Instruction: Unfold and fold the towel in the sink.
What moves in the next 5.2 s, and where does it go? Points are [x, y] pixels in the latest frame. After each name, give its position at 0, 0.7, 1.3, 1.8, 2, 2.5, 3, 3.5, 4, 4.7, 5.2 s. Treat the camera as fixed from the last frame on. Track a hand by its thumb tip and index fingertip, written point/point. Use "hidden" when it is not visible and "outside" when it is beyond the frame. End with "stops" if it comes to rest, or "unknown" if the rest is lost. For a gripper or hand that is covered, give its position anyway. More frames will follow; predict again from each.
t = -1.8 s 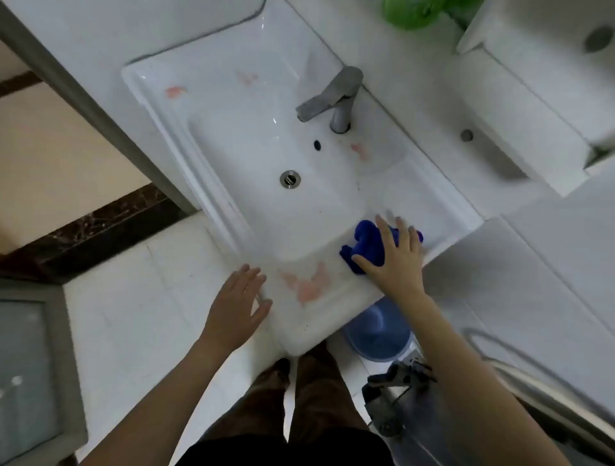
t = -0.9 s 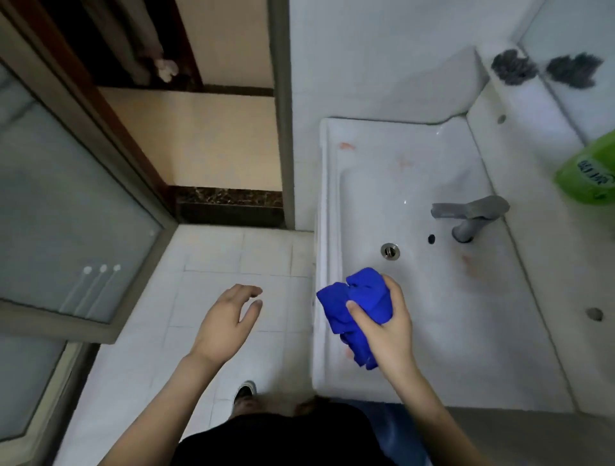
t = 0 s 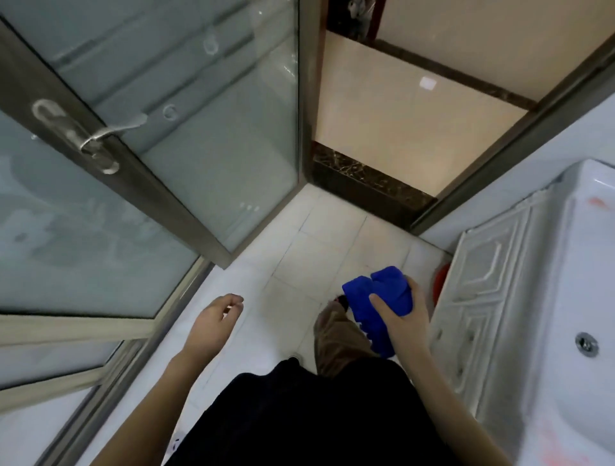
blue towel: [378, 304] [436, 131] [497, 135] [528, 235] [584, 276] outside outside [609, 321] [601, 333] [570, 337] [581, 340]
left hand: [239, 304]/[246, 303] [341, 121]/[343, 125] [441, 77]/[441, 84] [502, 179]/[500, 186] [547, 215]/[548, 223] [600, 256]/[599, 264] outside [581, 290]/[596, 298] [609, 311]/[606, 303] [587, 314]/[589, 316] [603, 313]/[610, 314]
right hand: [373, 294]/[397, 276] [433, 125]/[455, 117] [500, 132]/[523, 134] [541, 229]/[558, 252] [599, 268]/outside outside outside [608, 321]/outside [602, 358]/outside [581, 373]/[587, 379] [595, 397]/[593, 397]

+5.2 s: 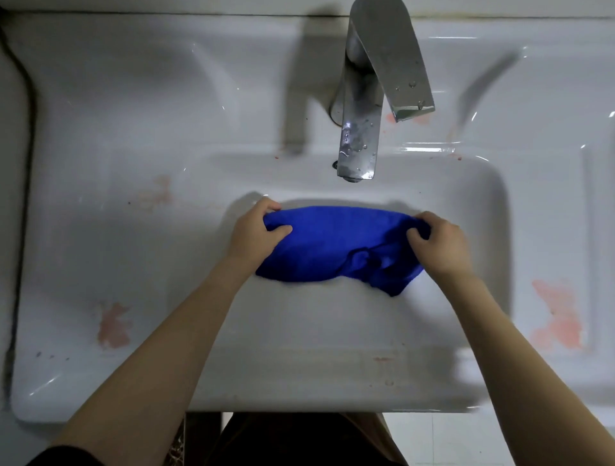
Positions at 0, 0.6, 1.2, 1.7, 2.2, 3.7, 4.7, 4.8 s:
blue towel: [341, 247] [340, 235] [341, 233] [345, 233] [333, 235] [332, 232] [357, 229] [360, 231]
left hand: [288, 226]/[281, 212] [266, 209]/[260, 204] [274, 259]/[274, 237] [287, 231]/[272, 227] [283, 223]/[279, 212] [305, 236]/[296, 237] [359, 237]/[352, 205] [352, 233]/[349, 204]
right hand: [414, 231]/[411, 227] [427, 218]/[420, 205] [401, 272]/[393, 273] [385, 235]/[394, 206] [374, 238]/[384, 208] [406, 240]/[420, 207] stops

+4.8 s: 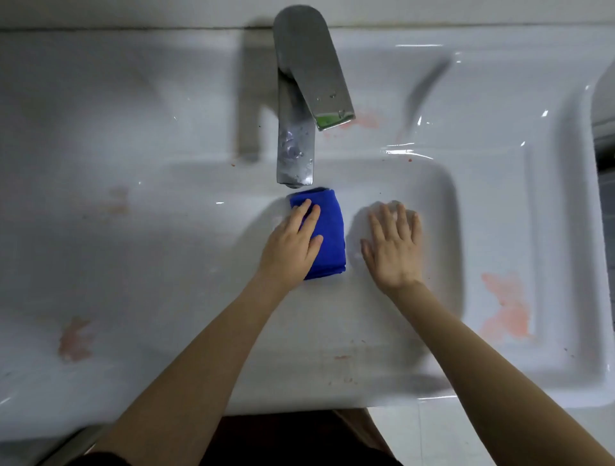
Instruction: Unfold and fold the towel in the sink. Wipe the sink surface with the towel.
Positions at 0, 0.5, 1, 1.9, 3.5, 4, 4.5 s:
blue towel: [322, 233] [317, 230] [280, 244] [94, 173] [37, 91] hidden hidden
left hand: [314, 235]/[311, 207] [247, 273]/[239, 241] [197, 277]/[197, 256] [49, 406]/[55, 398] [52, 403]/[68, 392] unknown
right hand: [368, 238]/[377, 209] [305, 229]/[335, 211] [264, 237]/[279, 237] [57, 188]/[73, 140] [21, 103]/outside unknown

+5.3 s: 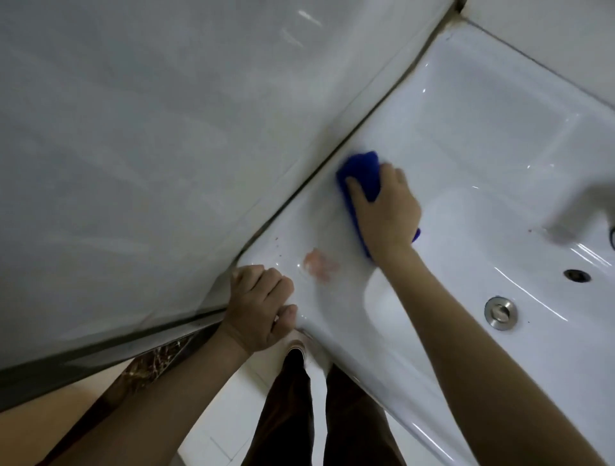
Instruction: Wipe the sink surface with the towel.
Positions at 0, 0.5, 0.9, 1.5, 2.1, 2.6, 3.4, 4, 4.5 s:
blue towel: [373, 202] [370, 204] [330, 301] [319, 284] [381, 194] [434, 403] [330, 330] [354, 354] [455, 446]
left hand: [290, 293]/[284, 289] [290, 292]/[282, 289] [275, 301]/[280, 278] [270, 307]/[277, 281] [288, 307]/[280, 289] [292, 307]/[276, 296] [284, 293]/[274, 299] [289, 287]/[274, 295] [294, 293]/[274, 295]
right hand: [353, 179]/[377, 177] [354, 177]/[378, 178] [305, 283]/[321, 270] [291, 276]/[307, 260] [361, 168]/[384, 175] [404, 379]/[413, 371] [302, 304]/[323, 321] [330, 327]/[350, 348] [435, 410]/[449, 439]

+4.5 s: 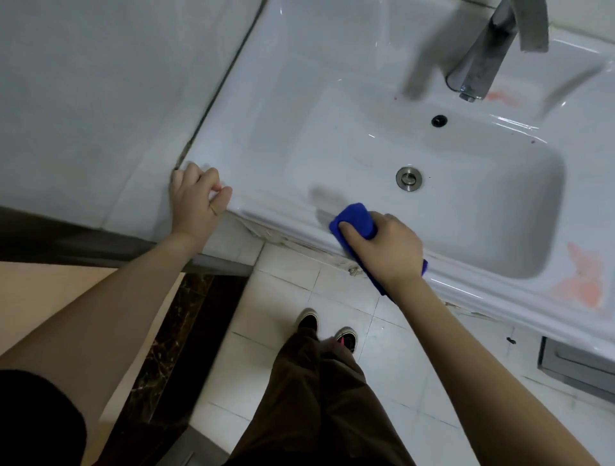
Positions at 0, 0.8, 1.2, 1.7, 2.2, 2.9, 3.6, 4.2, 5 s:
blue towel: [370, 243] [363, 240] [451, 274] [507, 297] [506, 297] [527, 305] [565, 314] [584, 324] [592, 327]
left hand: [226, 187]/[214, 198] [320, 228]/[307, 234] [318, 228]/[310, 232] [320, 228]/[310, 232] [322, 229]/[309, 233] [409, 246]/[394, 242] [463, 274]/[451, 283] [462, 275]/[450, 283] [464, 272]/[445, 278]
right hand: [348, 223]/[367, 243] [344, 219]/[363, 237] [433, 249]/[452, 271] [492, 269]/[507, 291] [492, 270]/[505, 293] [513, 278]/[525, 301] [544, 290]/[557, 310] [559, 297]/[574, 318] [573, 301]/[580, 319]

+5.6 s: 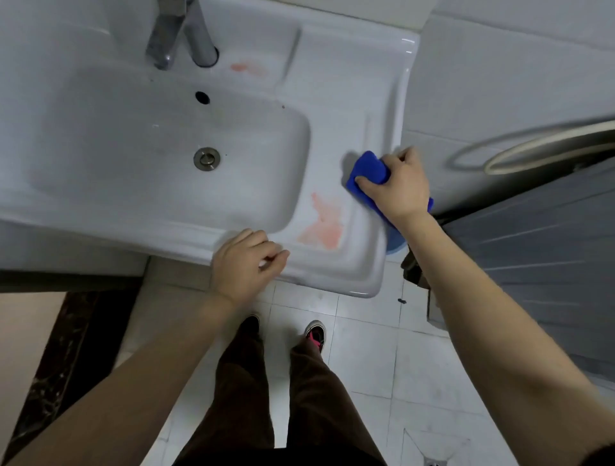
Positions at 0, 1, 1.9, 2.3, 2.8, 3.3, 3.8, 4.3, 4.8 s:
blue towel: [382, 192] [380, 204] [389, 167] [397, 83] [386, 131] [314, 128] [317, 162] [309, 185] [310, 189]
left hand: [279, 250]/[272, 263] [276, 244]/[267, 257] [278, 250]/[274, 262] [273, 248]/[270, 263] [272, 246]/[269, 262] [273, 245]/[269, 261] [273, 249]/[269, 262] [269, 249]/[268, 261] [266, 248]/[269, 262]
right hand: [359, 179]/[378, 180] [358, 196]/[376, 195] [368, 158]/[386, 161] [375, 86]/[386, 64] [366, 133]/[383, 124] [289, 127]/[297, 111] [294, 161]/[308, 150] [288, 186]/[298, 170] [288, 194]/[297, 178]

